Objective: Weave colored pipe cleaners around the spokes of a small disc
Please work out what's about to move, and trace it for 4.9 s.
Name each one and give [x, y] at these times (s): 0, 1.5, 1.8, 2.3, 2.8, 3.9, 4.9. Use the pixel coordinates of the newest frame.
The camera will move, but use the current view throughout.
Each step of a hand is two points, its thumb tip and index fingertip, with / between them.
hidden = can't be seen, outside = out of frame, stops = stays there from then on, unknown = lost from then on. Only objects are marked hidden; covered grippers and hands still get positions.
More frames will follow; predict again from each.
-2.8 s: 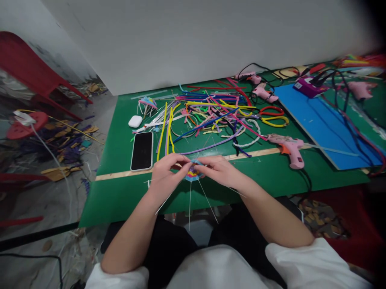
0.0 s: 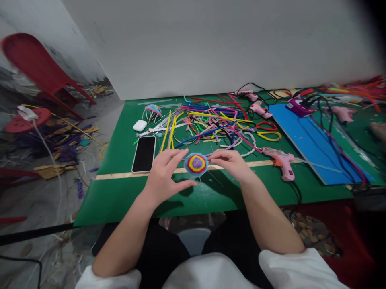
multicolored woven disc with white spokes: [196, 165] [188, 171] [161, 167] [138, 152] [147, 166] [148, 175] [154, 174]
yellow pipe cleaner: [172, 136] [172, 136] [172, 136] [172, 136] [169, 133] [170, 169] [180, 169]
left hand: [194, 182]/[188, 151] [180, 172]/[190, 161] [158, 168]/[159, 157] [133, 157]/[133, 144] [144, 170]/[138, 159] [145, 175]/[144, 170] [152, 175]/[159, 165]
right hand: [210, 161]/[207, 161] [207, 168]/[201, 168] [209, 155]/[205, 155] [185, 153]/[182, 153] [171, 137]/[168, 127] [223, 157]/[221, 155] [240, 146]/[236, 144]

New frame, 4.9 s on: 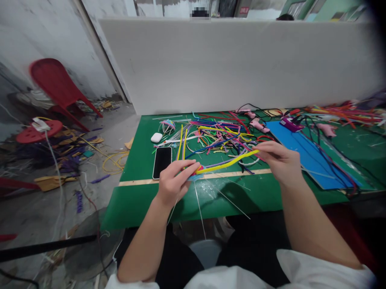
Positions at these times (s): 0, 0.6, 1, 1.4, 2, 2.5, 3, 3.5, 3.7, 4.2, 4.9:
multicolored woven disc with white spokes: [194, 173] [192, 169] [190, 173] [183, 171] [188, 173] [179, 161] [194, 168] [202, 174] [203, 172] [215, 180] [213, 179]
yellow pipe cleaner: [227, 165] [221, 155] [224, 148] stops
light purple pipe cleaner: [222, 163] [222, 163] [225, 158] [227, 151] [220, 155] [224, 135] [277, 110] [234, 155] [234, 153] [241, 157] [241, 160]
left hand: [190, 174]/[200, 165] [186, 170]/[195, 162] [186, 173]/[188, 161] [179, 171]/[182, 160] [180, 173]/[188, 163] [183, 159]/[183, 153] [197, 163]/[199, 161] [204, 167]/[204, 162] [205, 165]/[205, 162] [218, 174]/[215, 171] [214, 172]/[210, 169]
right hand: [255, 153]/[252, 151] [216, 159]/[212, 155] [201, 167]/[201, 167] [219, 156]/[215, 158] [212, 172]/[209, 173] [228, 136]/[225, 137] [297, 83]/[284, 81] [219, 161]/[216, 165] [220, 163]/[216, 165] [223, 170]/[216, 168] [221, 176]/[215, 170]

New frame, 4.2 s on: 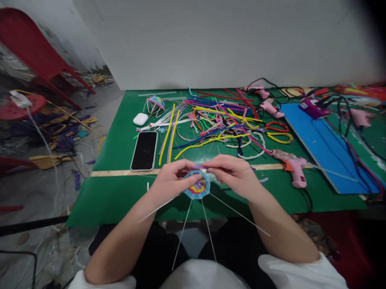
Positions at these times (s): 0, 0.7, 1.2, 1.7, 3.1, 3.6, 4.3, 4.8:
multicolored woven disc with white spokes: [197, 185] [195, 183] [195, 180] [195, 180] [195, 181] [199, 189] [193, 194] [189, 200]
light purple pipe cleaner: [232, 173] [231, 177] [231, 178] [231, 179] [232, 182] [234, 183] [232, 187] [230, 190]
left hand: [202, 176]/[200, 171] [197, 173]/[193, 169] [195, 171]/[191, 165] [195, 170]/[193, 165] [195, 170]/[195, 169] [175, 183]/[193, 174] [192, 187]/[191, 183] [190, 190]/[185, 191]
right hand: [210, 170]/[201, 167] [206, 180]/[198, 171] [204, 174]/[201, 170] [202, 177]/[198, 166] [203, 176]/[198, 173] [207, 181]/[202, 178] [198, 186]/[195, 185] [193, 191]/[190, 192]

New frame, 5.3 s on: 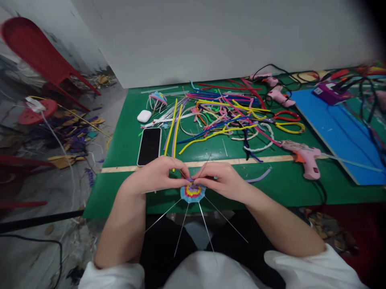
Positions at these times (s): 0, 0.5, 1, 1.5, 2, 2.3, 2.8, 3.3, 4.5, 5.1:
multicolored woven disc with white spokes: [193, 190] [193, 187] [195, 178] [202, 163] [197, 166] [197, 168] [199, 169] [199, 169] [195, 167] [193, 168]
light purple pipe cleaner: [235, 181] [234, 180] [236, 177] [243, 173] [239, 173] [239, 173] [240, 173] [240, 173] [241, 172] [255, 170]
left hand: [190, 184]/[191, 182] [188, 182]/[186, 183] [175, 171]/[187, 157] [190, 171]/[199, 151] [200, 159]/[198, 155] [200, 158]/[197, 157] [199, 159]/[197, 158] [198, 158]/[198, 157] [197, 159]/[198, 157] [193, 158]/[195, 156]
right hand: [196, 182]/[193, 184] [195, 182]/[192, 183] [201, 169]/[199, 170] [210, 156]/[207, 157] [206, 161]/[202, 160] [205, 161]/[201, 161] [205, 161]/[202, 161] [206, 161]/[202, 161] [204, 162]/[203, 163] [212, 169]/[207, 167]

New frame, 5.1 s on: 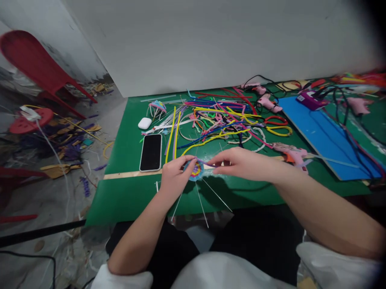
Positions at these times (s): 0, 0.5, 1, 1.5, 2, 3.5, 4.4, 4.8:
multicolored woven disc with white spokes: [195, 170] [195, 173] [197, 182] [188, 178] [192, 177] [200, 172] [205, 183] [201, 175]
light purple pipe cleaner: [250, 169] [262, 168] [260, 146] [244, 157] [239, 167] [238, 172] [243, 175] [245, 175]
left hand: [195, 161]/[196, 159] [197, 165]/[201, 162] [201, 173]/[203, 173] [191, 165]/[192, 163] [193, 166]/[195, 163] [200, 165]/[200, 161] [205, 175]/[206, 173] [200, 168]/[200, 171]
right hand: [213, 170]/[208, 169] [207, 166]/[206, 170] [209, 167]/[215, 170] [207, 163]/[210, 169] [203, 171]/[200, 165] [208, 166]/[207, 167] [207, 172]/[206, 174] [211, 170]/[201, 164]

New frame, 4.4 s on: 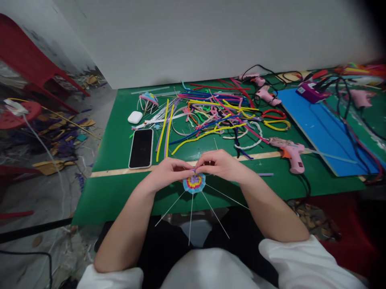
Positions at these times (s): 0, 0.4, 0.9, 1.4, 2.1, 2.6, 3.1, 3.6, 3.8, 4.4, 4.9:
multicolored woven disc with white spokes: [194, 181] [191, 173] [192, 173] [191, 173] [187, 170] [184, 165] [189, 175] [189, 175] stops
light purple pipe cleaner: [235, 173] [236, 173] [230, 170] [228, 166] [237, 165] [227, 137] [272, 188] [272, 117] [217, 92] [145, 103] [129, 201]
left hand: [194, 173]/[197, 171] [189, 165]/[190, 168] [193, 167]/[196, 164] [192, 165]/[193, 163] [190, 162]/[188, 163] [185, 157]/[183, 157] [193, 165]/[190, 166] stops
right hand: [196, 170]/[196, 172] [200, 168]/[191, 162] [197, 165]/[194, 164] [196, 163]/[195, 165] [205, 166]/[199, 164] [214, 167]/[209, 167] [200, 164]/[198, 164] [199, 161]/[198, 163] [198, 161]/[198, 164] [195, 163]/[199, 164] [194, 164]/[197, 164]

